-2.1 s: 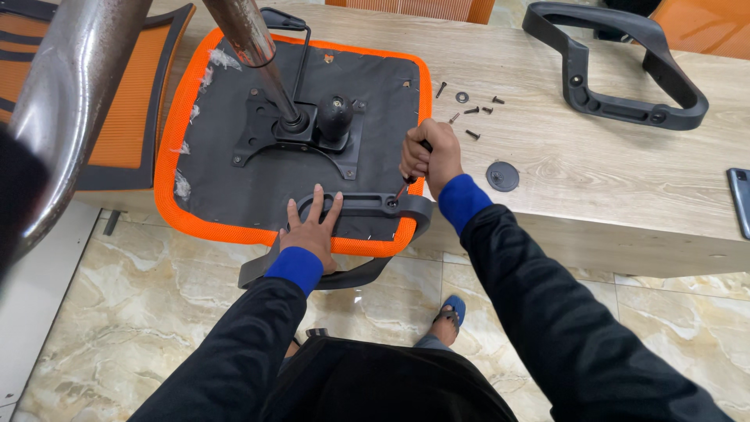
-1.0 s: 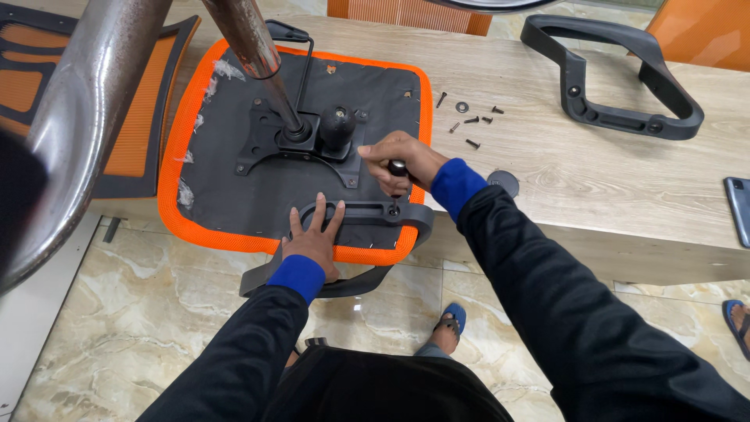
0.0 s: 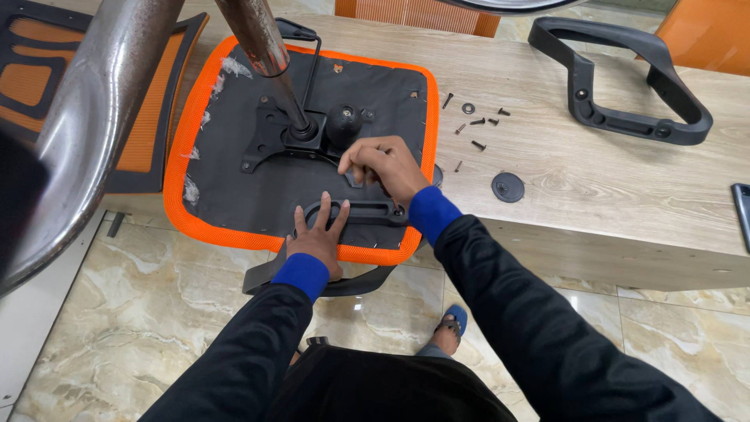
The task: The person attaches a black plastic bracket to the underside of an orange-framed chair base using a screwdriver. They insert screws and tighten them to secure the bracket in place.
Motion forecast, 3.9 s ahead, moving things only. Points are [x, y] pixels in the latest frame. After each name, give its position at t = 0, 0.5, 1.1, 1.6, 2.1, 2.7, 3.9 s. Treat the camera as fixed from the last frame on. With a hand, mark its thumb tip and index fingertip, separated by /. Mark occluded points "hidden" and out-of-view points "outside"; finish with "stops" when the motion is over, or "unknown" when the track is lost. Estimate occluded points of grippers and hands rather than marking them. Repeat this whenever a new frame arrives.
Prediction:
right hand: [352, 148]/[344, 170] [392, 135]/[405, 170] [374, 164]/[374, 187] [395, 145]/[415, 167] [382, 148]/[386, 176] [381, 134]/[389, 179] [406, 139]/[393, 183]

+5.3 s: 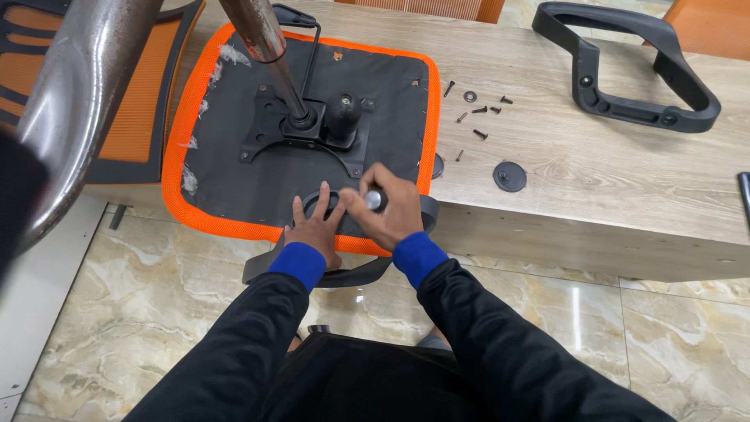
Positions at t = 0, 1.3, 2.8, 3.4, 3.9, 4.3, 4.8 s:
red and black screwdriver: [374, 200] [499, 174] [457, 155] [490, 173] [493, 131] [452, 99] [444, 101]
black plastic armrest bracket: [349, 203] [335, 202] [349, 195] [331, 197] [340, 191] [350, 187] [348, 185]
left hand: [328, 266]/[346, 195] [410, 198]/[381, 154] [425, 200]/[390, 159] [395, 205]/[364, 174] [438, 201]/[375, 153] [446, 208]/[384, 146] [447, 207]/[385, 145]
right hand: [345, 192]/[371, 199] [489, 178]/[498, 181] [446, 155]/[451, 151] [480, 175]/[489, 174] [479, 130]/[488, 137] [453, 104]/[447, 89] [453, 106]/[450, 98]

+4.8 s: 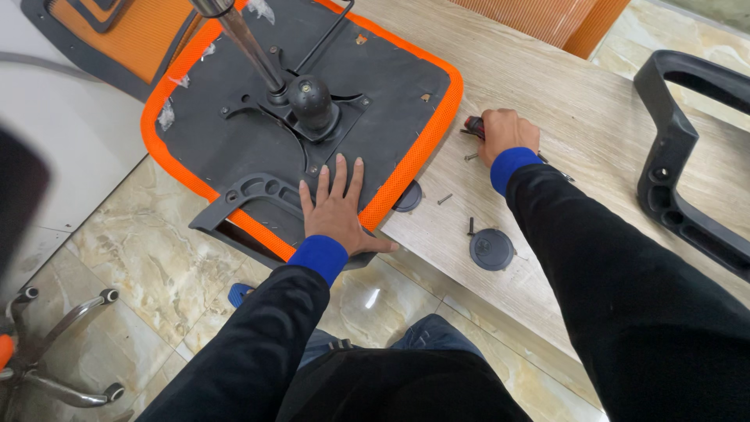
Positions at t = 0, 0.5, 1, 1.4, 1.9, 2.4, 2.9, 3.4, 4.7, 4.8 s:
red and black screwdriver: [477, 128] [486, 154] [390, 248] [337, 266] [301, 278] [292, 264] [283, 251] [286, 199] [226, 285] [225, 295]
black plastic armrest bracket: [281, 190] [288, 196] [276, 198] [292, 208] [307, 201] [270, 204] [270, 204] [284, 193] [299, 197] [299, 196]
long dark screw: [460, 124] [457, 129] [350, 234] [310, 247] [262, 263] [256, 257] hidden hidden hidden hidden
left hand: [396, 255]/[358, 159] [400, 253]/[356, 159] [356, 261]/[345, 174] [270, 247]/[238, 182] [257, 239]/[232, 205] [258, 284]/[263, 248] [254, 248]/[266, 230] [232, 220]/[227, 214] [207, 227]/[230, 177] [206, 225]/[230, 176]
right hand: [486, 137]/[486, 126] [463, 141]/[456, 151] [362, 235]/[366, 236] [313, 252]/[316, 252] [276, 264]/[284, 271] [263, 258]/[274, 263] [258, 245]/[267, 251] [280, 214]/[298, 191] [236, 289]/[261, 271] [237, 287]/[263, 267]

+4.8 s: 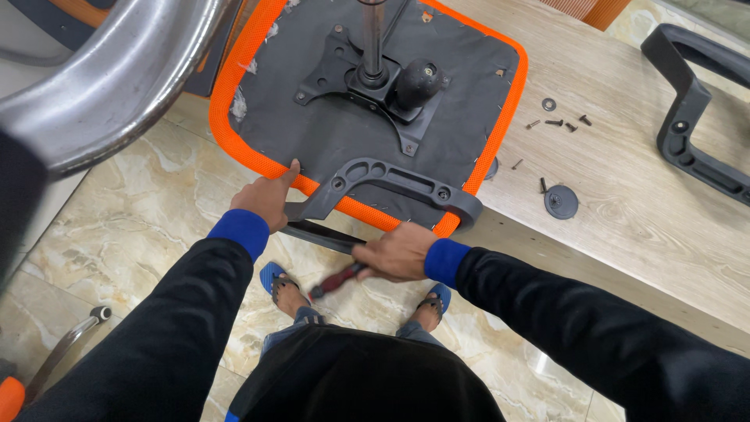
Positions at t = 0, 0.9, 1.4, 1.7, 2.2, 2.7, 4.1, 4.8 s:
red and black screwdriver: [341, 278] [347, 232] [381, 250] [362, 209] [362, 210] [394, 220] [358, 261] [373, 261]
black plastic armrest bracket: [393, 175] [396, 177] [392, 178] [394, 179] [392, 180] [399, 185] [366, 190] [347, 144]
left hand: [277, 214]/[295, 161] [271, 213]/[300, 164] [277, 203]/[297, 161] [279, 194]/[299, 161] [280, 202]/[300, 164] [281, 202]/[305, 170] [267, 236]/[265, 225] [231, 150]/[259, 116]
right hand: [358, 267]/[369, 246] [365, 240]/[375, 233] [388, 267]/[387, 280] [367, 229]/[365, 248] [366, 228]/[367, 246] [387, 235]/[379, 247] [351, 274]/[336, 287] [360, 270]/[350, 259]

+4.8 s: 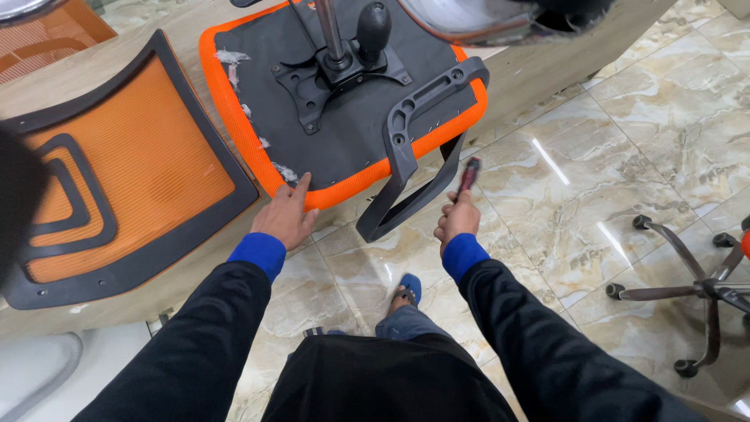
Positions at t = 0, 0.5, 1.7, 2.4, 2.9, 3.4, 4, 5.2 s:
red and black screwdriver: [468, 179] [416, 212] [408, 205] [389, 102] [419, 104] [416, 212] [479, 226] [462, 189]
left hand: [314, 213]/[304, 176] [331, 202]/[323, 143] [328, 207]/[335, 149] [331, 192]/[335, 154] [335, 185]/[329, 154] [326, 182]/[314, 178] [355, 220]/[373, 207] [358, 165]/[346, 168]
right hand: [467, 193]/[452, 197] [420, 216]/[412, 228] [398, 216]/[384, 230] [376, 147]/[385, 152] [391, 144]/[402, 147] [414, 229]/[412, 227] [468, 240]/[469, 238] [475, 197]/[480, 209]

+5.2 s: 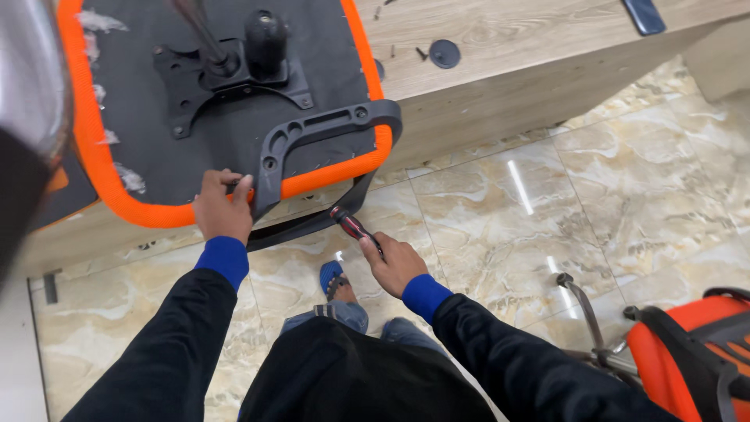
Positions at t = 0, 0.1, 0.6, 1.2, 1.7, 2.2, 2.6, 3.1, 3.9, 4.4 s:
red and black screwdriver: [354, 227] [353, 229] [335, 208] [336, 211] [321, 201] [367, 129] [343, 119] [311, 103] [325, 97] [283, 81]
black plastic armrest bracket: [311, 124] [315, 124] [330, 119] [337, 107] [336, 87] [335, 73] [326, 58] [308, 55] [300, 79] [288, 67]
long dark screw: [234, 184] [236, 187] [252, 196] [258, 198] [262, 179] [267, 159] [281, 160] hidden hidden [278, 159]
left hand: [249, 179]/[234, 180] [251, 184]/[237, 184] [267, 194]/[251, 193] [277, 198]/[259, 199] [277, 162]/[266, 165] [281, 156]/[266, 158] [285, 163]/[273, 159] [282, 163]/[272, 164] [281, 161]/[280, 158] [282, 161]/[274, 157]
right hand: [361, 241]/[371, 250] [361, 240]/[370, 249] [347, 214]/[360, 221] [350, 223]/[363, 221] [337, 199]/[344, 192] [380, 139]/[382, 150] [357, 134]/[352, 122] [309, 116]/[301, 102] [319, 93]/[332, 52] [287, 99]/[267, 38]

